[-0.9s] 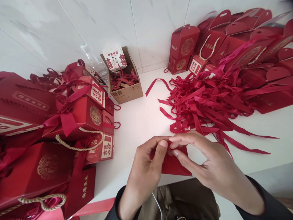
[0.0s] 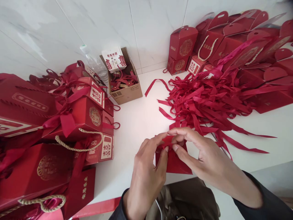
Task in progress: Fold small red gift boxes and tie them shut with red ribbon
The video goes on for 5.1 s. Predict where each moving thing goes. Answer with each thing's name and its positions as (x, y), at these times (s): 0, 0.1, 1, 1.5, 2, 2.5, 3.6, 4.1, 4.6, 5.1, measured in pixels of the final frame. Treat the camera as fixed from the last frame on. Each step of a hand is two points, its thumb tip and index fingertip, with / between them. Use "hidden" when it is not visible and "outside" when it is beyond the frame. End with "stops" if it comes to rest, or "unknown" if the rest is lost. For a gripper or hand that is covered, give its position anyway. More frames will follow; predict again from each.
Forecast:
small red gift box: (174, 157) (174, 157) (174, 158) (174, 157) (174, 157) (174, 157) (173, 151) (174, 151) (173, 153) (176, 152)
red satin ribbon: (168, 141) (169, 143) (169, 143) (166, 146) (168, 151) (173, 152) (172, 152) (170, 150) stops
left hand: (163, 149)/(169, 135) (162, 148)/(169, 139) (162, 151)/(165, 146) (159, 151)/(164, 153) (158, 158)/(163, 158) (164, 160)/(166, 152) (166, 151)/(167, 156) (162, 151)/(160, 159) (156, 153)/(156, 151) (158, 150)/(166, 148)
right hand: (176, 143)/(170, 135) (175, 144)/(169, 139) (175, 146)/(172, 151) (177, 143)/(177, 148) (181, 140)/(182, 143) (181, 139)/(180, 138) (180, 147)/(173, 141) (176, 145)/(172, 147) (177, 145)/(176, 149) (180, 146)/(176, 148)

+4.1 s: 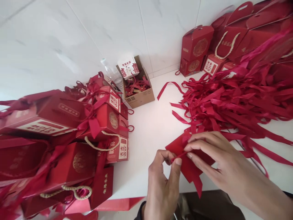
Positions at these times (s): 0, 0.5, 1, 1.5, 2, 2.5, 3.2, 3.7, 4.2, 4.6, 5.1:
red satin ribbon: (185, 155) (185, 154) (187, 155) (187, 154) (188, 152) (188, 155) (189, 153) (189, 152) (189, 154) (187, 155) (193, 156)
left hand: (176, 156)/(175, 163) (170, 157)/(171, 156) (173, 154)/(181, 153) (181, 159)/(184, 151) (178, 157)/(187, 156) (175, 159)/(181, 151) (176, 159)/(179, 153) (166, 149)/(168, 155) (179, 162)/(181, 153) (178, 156)/(181, 157) (174, 155)/(182, 151)
right hand: (192, 151)/(188, 152) (193, 151)/(192, 155) (196, 151)/(192, 154) (194, 150)/(191, 154) (191, 142)/(186, 131) (197, 144)/(201, 149) (199, 137)/(200, 141) (199, 136)/(205, 141) (199, 157)/(201, 158) (192, 160)/(192, 159) (204, 155)/(204, 152)

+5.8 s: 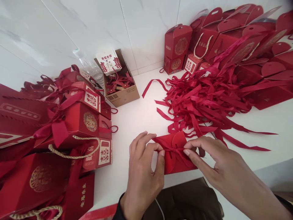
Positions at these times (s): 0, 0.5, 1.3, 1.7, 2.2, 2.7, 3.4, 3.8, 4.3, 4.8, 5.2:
left hand: (157, 151)/(163, 152) (159, 150)/(166, 150) (161, 150)/(168, 154) (159, 152)/(167, 156) (164, 151)/(169, 148) (156, 151)/(160, 153) (164, 152)/(171, 153) (164, 156)/(170, 155) (167, 152)/(172, 152) (161, 151)/(166, 151) (166, 152)/(172, 153)
right hand: (188, 149)/(186, 150) (189, 150)/(188, 151) (185, 147)/(184, 149) (184, 149)/(183, 151) (195, 143)/(195, 148) (182, 151)/(180, 149) (182, 151)/(180, 154) (184, 151)/(180, 153) (185, 151)/(180, 151) (181, 149)/(177, 151) (181, 148)/(178, 153)

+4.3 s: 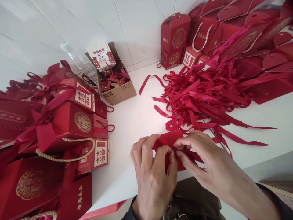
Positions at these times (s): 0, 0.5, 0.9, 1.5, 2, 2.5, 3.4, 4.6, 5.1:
red satin ribbon: (174, 150) (171, 149) (172, 150) (170, 149) (170, 148) (169, 150) (173, 157) (170, 152) (173, 150)
left hand: (164, 151)/(170, 151) (159, 150)/(164, 151) (164, 151)/(170, 153) (161, 150)/(168, 151) (157, 149)/(165, 151) (160, 151)/(167, 153) (165, 156)/(170, 158) (159, 148)/(166, 151) (165, 153)/(170, 152)
right hand: (183, 150)/(178, 150) (179, 148)/(175, 151) (179, 146)/(176, 152) (175, 148)/(177, 151) (179, 147)/(179, 153) (177, 147)/(177, 154) (179, 151)/(180, 158) (177, 153)/(178, 158) (182, 150)/(180, 154)

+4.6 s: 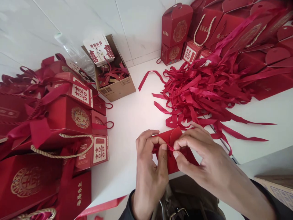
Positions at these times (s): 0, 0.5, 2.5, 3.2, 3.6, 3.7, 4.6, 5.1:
small red gift box: (172, 152) (171, 151) (170, 158) (173, 154) (174, 154) (175, 156) (176, 161) (177, 161)
red satin ribbon: (170, 148) (173, 147) (168, 155) (172, 152) (175, 152) (177, 152) (174, 156) (175, 155)
left hand: (159, 145)/(166, 148) (165, 149)/(171, 148) (157, 153)/(162, 149) (161, 156)/(164, 155) (165, 155)/(170, 156) (165, 156)/(171, 159) (152, 146)/(154, 146) (143, 150)/(145, 153)

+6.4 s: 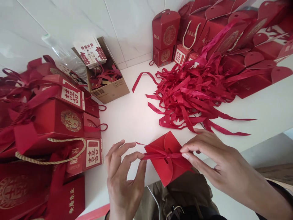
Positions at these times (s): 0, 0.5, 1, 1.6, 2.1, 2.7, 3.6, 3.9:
red satin ribbon: (167, 155) (172, 154) (170, 152) (172, 151) (171, 153) (172, 153) (167, 151) (167, 151)
left hand: (139, 158)/(144, 158) (162, 153)/(167, 155) (157, 156)/(164, 148) (161, 155)/(169, 149) (161, 154)/(166, 151) (161, 153)/(169, 152) (141, 151)/(143, 155) (140, 150)/(142, 155)
right hand: (186, 150)/(185, 155) (184, 150)/(185, 155) (186, 150)/(184, 140) (186, 147)/(184, 149) (184, 162)/(186, 159) (185, 152)/(186, 151) (188, 147)/(186, 150) (187, 147)/(186, 151)

